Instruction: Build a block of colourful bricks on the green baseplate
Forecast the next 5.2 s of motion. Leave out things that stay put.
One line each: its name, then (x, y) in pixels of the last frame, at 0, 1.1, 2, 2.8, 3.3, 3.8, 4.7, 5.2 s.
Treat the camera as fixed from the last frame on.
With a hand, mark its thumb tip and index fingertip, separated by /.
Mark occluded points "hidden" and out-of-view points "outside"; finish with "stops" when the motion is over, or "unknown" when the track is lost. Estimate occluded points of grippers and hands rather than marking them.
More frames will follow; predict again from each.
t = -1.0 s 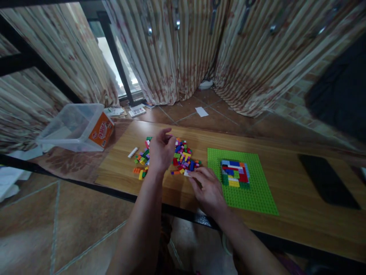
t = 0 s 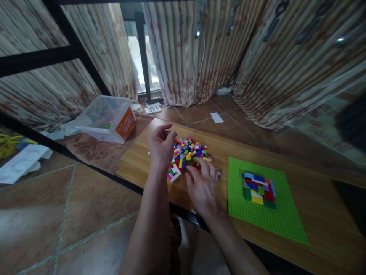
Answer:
small orange brick: hidden hidden hidden (219, 167) (232, 170) (296, 179) (304, 189) (301, 190)
small light blue brick: hidden hidden hidden (217, 168) (229, 171) (242, 181) (262, 196) (262, 194)
left hand: (176, 133)/(174, 126) (177, 156)/(180, 157) (185, 160)/(183, 159) (222, 173)/(219, 175) (233, 177)/(231, 178) unknown
right hand: (189, 174)/(187, 169) (208, 175)/(203, 171) (198, 178)/(193, 175) (217, 170)/(217, 168) (235, 173)/(231, 171) (303, 179)/(293, 177) (311, 187)/(300, 187) (309, 188)/(299, 183)

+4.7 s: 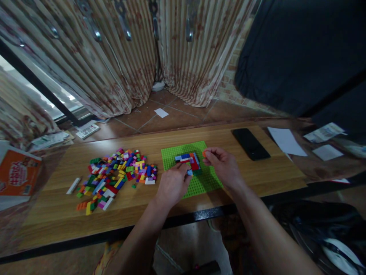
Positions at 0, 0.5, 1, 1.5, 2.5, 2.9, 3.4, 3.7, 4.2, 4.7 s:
small orange brick: (204, 154) (204, 156) (205, 154) (195, 169) (195, 169) (195, 169) (195, 169) (196, 171) stops
right hand: (204, 152)/(205, 153) (204, 152)/(204, 150) (206, 154)/(206, 151) (201, 157)/(202, 156) (196, 174)/(197, 175) (193, 174)/(193, 173) (201, 163)/(201, 166) (198, 168)/(199, 167) (197, 169)/(198, 171) (204, 157)/(207, 164)

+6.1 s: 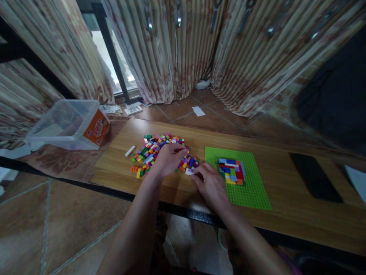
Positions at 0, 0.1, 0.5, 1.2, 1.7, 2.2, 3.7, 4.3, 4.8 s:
white brick: (189, 173) (189, 173) (197, 171) (215, 172) (224, 176) (254, 174) (246, 179) stops
small lilac brick: hidden hidden (197, 162) (215, 166) (222, 170) (217, 165) (219, 172) stops
left hand: (188, 151)/(189, 156) (190, 155)/(189, 162) (199, 169)/(198, 173) (220, 171)/(215, 173) (228, 174)/(220, 175) (223, 169)/(215, 170) (221, 174)/(219, 176) stops
right hand: (194, 175)/(193, 176) (194, 175)/(193, 177) (200, 172)/(199, 172) (217, 168)/(214, 170) (226, 171)/(221, 172) (257, 172)/(258, 174) (240, 182)/(244, 181) (247, 177)/(245, 182) (246, 173)/(246, 182)

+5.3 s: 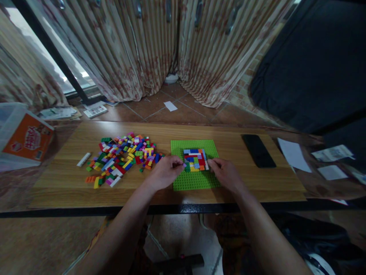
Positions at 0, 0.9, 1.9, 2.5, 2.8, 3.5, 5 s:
small lilac brick: (184, 165) (184, 166) (188, 163) (192, 164) (194, 164) (204, 164) (205, 168)
left hand: (184, 167)/(184, 171) (184, 167)/(184, 171) (187, 166)/(189, 168) (192, 167)/(194, 170) (196, 166)/(195, 168) (191, 166)/(191, 167) (176, 163)/(175, 167)
right hand: (208, 161)/(210, 172) (207, 168)/(206, 169) (207, 167)/(205, 168) (193, 167)/(191, 166) (196, 166)/(195, 167) (203, 168)/(201, 164) (202, 166)/(206, 165)

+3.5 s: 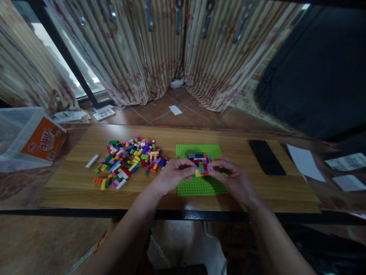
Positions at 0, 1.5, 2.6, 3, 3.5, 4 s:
dark blue brick: hidden hidden (162, 163) (162, 163) (163, 161) (200, 174)
left hand: (197, 171)/(197, 172) (181, 167)/(180, 171) (145, 171)/(146, 172) (154, 166)/(157, 167) (163, 166)/(166, 163) (196, 178)/(202, 170)

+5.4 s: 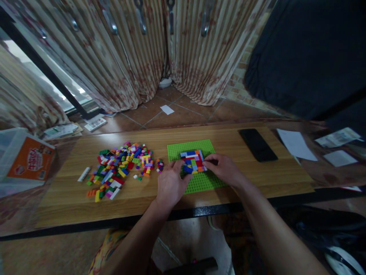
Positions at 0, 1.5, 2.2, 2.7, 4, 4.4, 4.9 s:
dark blue brick: (188, 170) (155, 174) (154, 178) stops
small yellow brick: hidden hidden (149, 159) (150, 161) (166, 164) (155, 163) (152, 164)
small yellow brick: hidden hidden hidden (154, 160) (171, 163) (170, 171) (160, 177)
left hand: (188, 174)/(184, 165) (147, 176)/(151, 174) (148, 165)/(146, 157) (148, 165)/(149, 159) (176, 166)/(175, 166) (163, 164)/(162, 165) (159, 168)/(159, 166)
right hand: (203, 163)/(202, 164) (203, 163)/(203, 165) (202, 163)/(203, 165) (202, 162)/(203, 165) (172, 163)/(174, 165) (167, 169)/(168, 170) (160, 174)/(159, 171)

